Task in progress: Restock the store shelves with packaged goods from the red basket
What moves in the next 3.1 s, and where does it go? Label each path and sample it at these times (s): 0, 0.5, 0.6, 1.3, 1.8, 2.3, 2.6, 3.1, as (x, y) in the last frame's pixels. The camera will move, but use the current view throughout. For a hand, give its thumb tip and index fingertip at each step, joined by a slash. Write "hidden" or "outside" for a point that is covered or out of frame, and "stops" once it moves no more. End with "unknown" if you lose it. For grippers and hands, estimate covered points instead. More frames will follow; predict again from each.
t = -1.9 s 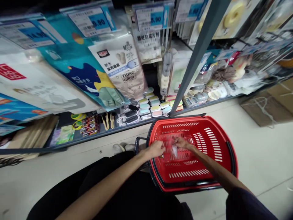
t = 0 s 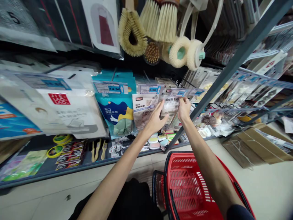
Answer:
small white packet with black lettering: (171, 108) (170, 105) (170, 105) (170, 105) (168, 104) (172, 103) (171, 101) (169, 103)
left hand: (167, 115)/(166, 99) (168, 115)/(164, 99) (167, 114)/(164, 98) (168, 115)/(162, 100) (165, 112)/(159, 98) (166, 112)/(166, 97) (168, 114)/(167, 98) (168, 115)/(164, 99)
right hand: (180, 96)/(179, 98) (179, 96)/(178, 95) (179, 95)/(178, 93) (178, 96)/(178, 98) (178, 95)/(177, 97) (179, 95)/(178, 96) (178, 94)/(177, 96) (174, 93)/(174, 96)

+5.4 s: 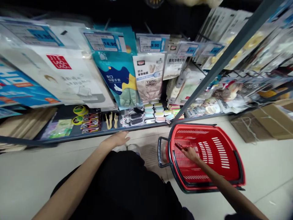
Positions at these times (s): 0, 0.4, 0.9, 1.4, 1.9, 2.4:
slim red, black and yellow pack: hidden (176, 143) (17, 137) (64, 130) (92, 129) (77, 125)
left hand: (130, 137)/(129, 132) (149, 145)/(154, 132) (8, 141)/(18, 138) (63, 133)/(66, 129) (74, 132)/(68, 134) (67, 128)/(67, 126)

